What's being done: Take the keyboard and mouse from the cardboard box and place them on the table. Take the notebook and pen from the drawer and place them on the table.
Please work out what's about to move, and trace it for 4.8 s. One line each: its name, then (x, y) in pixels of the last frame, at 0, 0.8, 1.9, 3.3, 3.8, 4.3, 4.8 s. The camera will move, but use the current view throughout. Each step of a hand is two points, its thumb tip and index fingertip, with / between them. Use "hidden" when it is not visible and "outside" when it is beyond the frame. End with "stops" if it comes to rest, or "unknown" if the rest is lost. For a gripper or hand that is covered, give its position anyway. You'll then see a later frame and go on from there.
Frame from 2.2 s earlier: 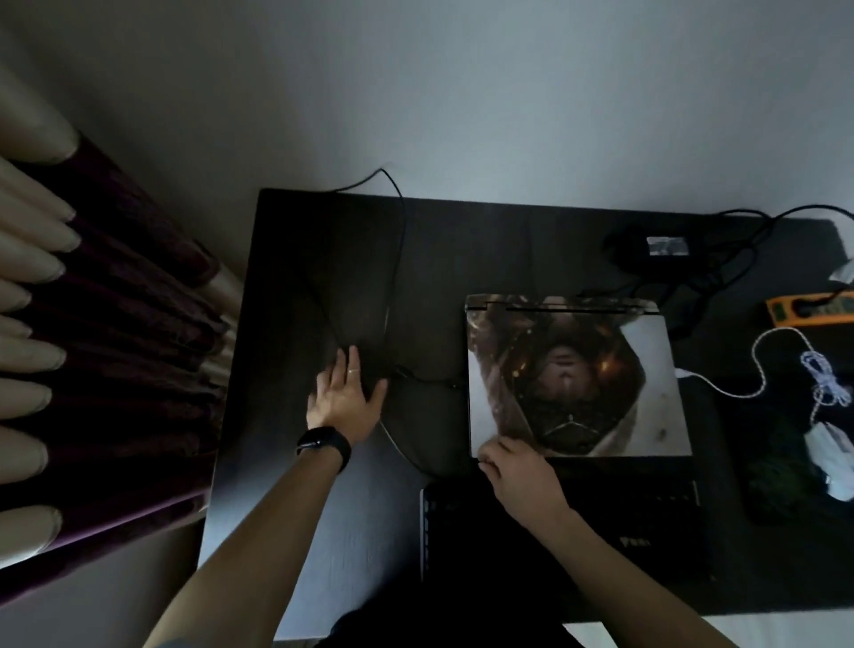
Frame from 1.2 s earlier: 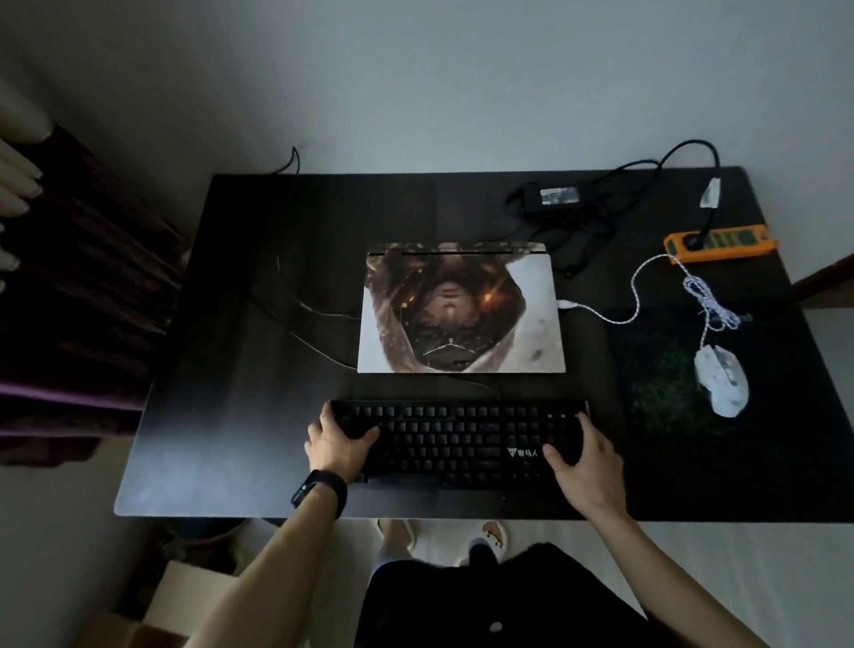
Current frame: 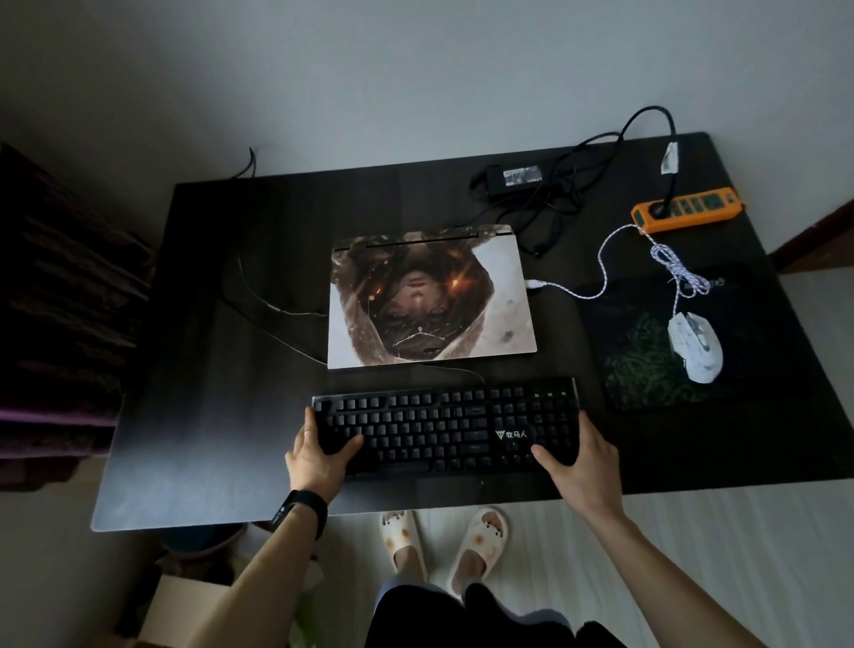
black keyboard: (447, 429) (444, 449) hidden hidden hidden hidden hidden
left hand: (358, 436)/(307, 409) (502, 399)/(504, 359) unknown
right hand: (534, 449)/(582, 415) (661, 461)/(667, 432) unknown

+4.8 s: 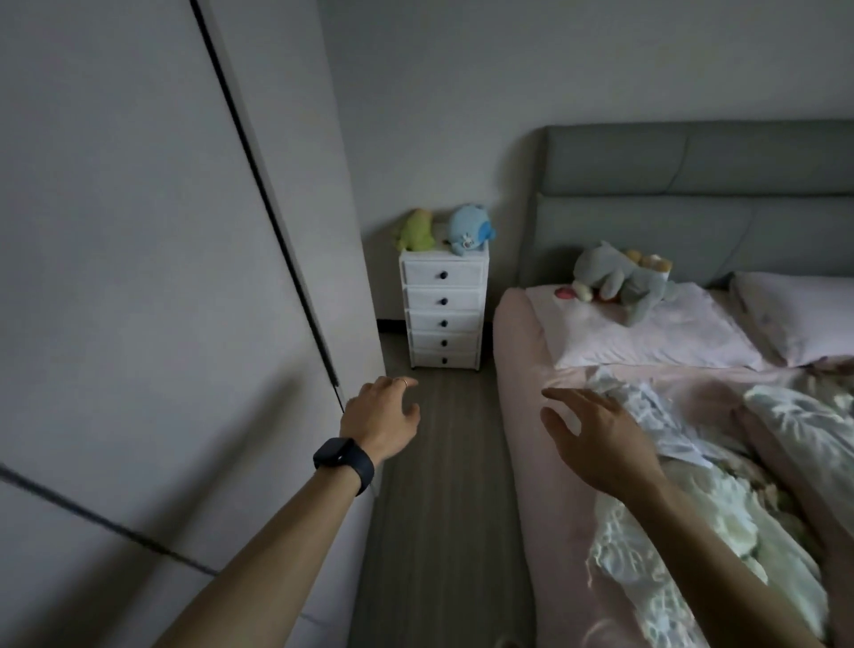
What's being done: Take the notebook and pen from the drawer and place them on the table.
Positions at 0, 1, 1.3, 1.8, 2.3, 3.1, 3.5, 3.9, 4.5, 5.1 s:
white plastic drawer with black knob: (443, 274) (443, 274) (443, 274) (443, 279) (441, 290) (442, 296) (443, 282) stops
purple illustrated notebook: hidden hidden hidden hidden (429, 259) (429, 259) (429, 259) (429, 259) (432, 260) (426, 240)
black pen: hidden hidden hidden hidden (466, 241) (466, 241) (466, 241) (467, 257) (456, 261) (459, 248)
left hand: (415, 402)/(415, 380) (434, 262)/(432, 264) (440, 267)/(432, 273) (444, 273)/(443, 281) (442, 291)/(441, 298) (442, 297)/(441, 301) (431, 267)/(431, 270) (425, 289)/(409, 287) (423, 282)/(417, 289) (413, 270)/(413, 274)
right hand: (544, 413)/(540, 392) (468, 250)/(470, 249) (470, 259)/(475, 249) (472, 265)/(474, 250) (470, 260)/(475, 250) (471, 265)/(473, 251) (468, 273)/(474, 275) (467, 286)/(475, 286) (461, 282)/(468, 285) (465, 268)/(465, 275)

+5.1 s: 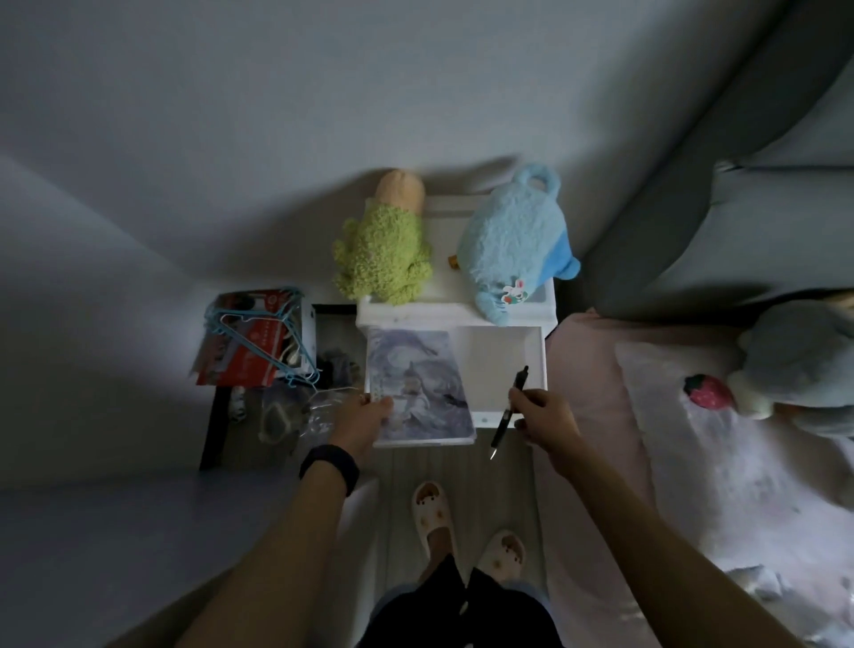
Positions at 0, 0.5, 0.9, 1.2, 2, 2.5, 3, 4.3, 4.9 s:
white plastic drawer with black knob: (460, 383) (460, 383) (463, 376) (458, 359) (452, 343) (457, 341) (457, 341) hidden hidden
purple illustrated notebook: (419, 386) (352, 419) (330, 394) (319, 384) (325, 356) (333, 373) outside hidden hidden
black pen: (510, 412) (484, 462) (463, 453) (448, 400) (470, 346) (478, 383) outside hidden hidden
left hand: (390, 402)/(392, 412) (334, 443)/(334, 434) (315, 420)/(317, 417) (309, 410)/(309, 407) (313, 387)/(313, 388) (322, 394)/(322, 398) outside unknown
right hand: (512, 391)/(510, 405) (490, 432)/(489, 427) (467, 432)/(462, 431) (449, 385)/(450, 376) (481, 339)/(478, 340) (477, 360)/(482, 363) (445, 552)/(451, 552) unknown

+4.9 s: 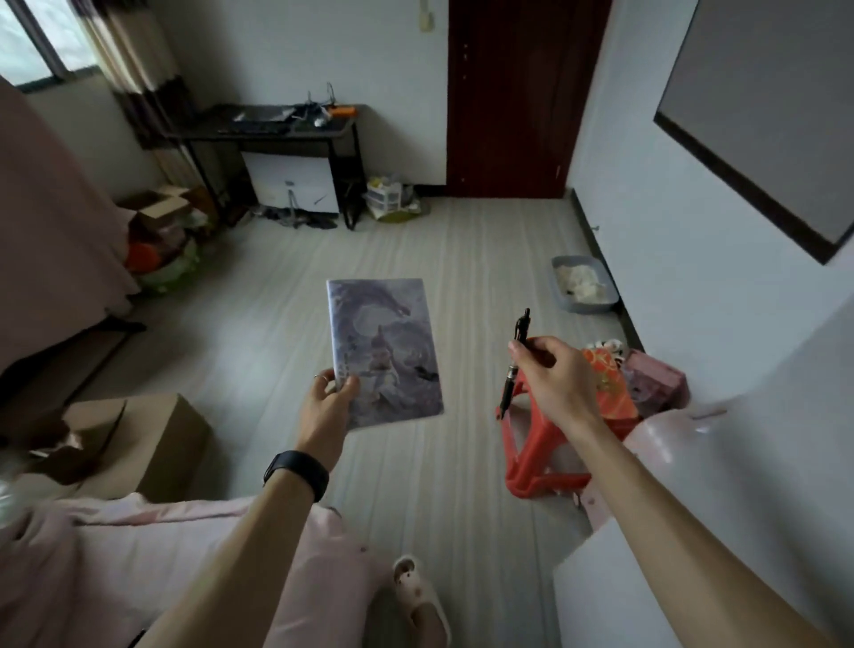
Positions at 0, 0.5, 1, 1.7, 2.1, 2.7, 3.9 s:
purple illustrated notebook: (386, 351) (329, 210) (291, 148) (237, 101) (203, 97) (178, 101) (197, 123)
black pen: (514, 363) (410, 201) (351, 138) (285, 92) (248, 88) (211, 94) (214, 124)
left hand: (357, 378)/(356, 375) (313, 225)/(311, 225) (280, 156)/(278, 161) (229, 108)/(228, 110) (195, 100)/(194, 103) (169, 103)/(169, 103) (185, 125)/(193, 120)
right hand: (513, 341)/(516, 354) (408, 187)/(411, 198) (347, 129)/(351, 137) (282, 85)/(285, 89) (245, 83)/(248, 87) (210, 91)/(212, 94) (212, 121)/(219, 124)

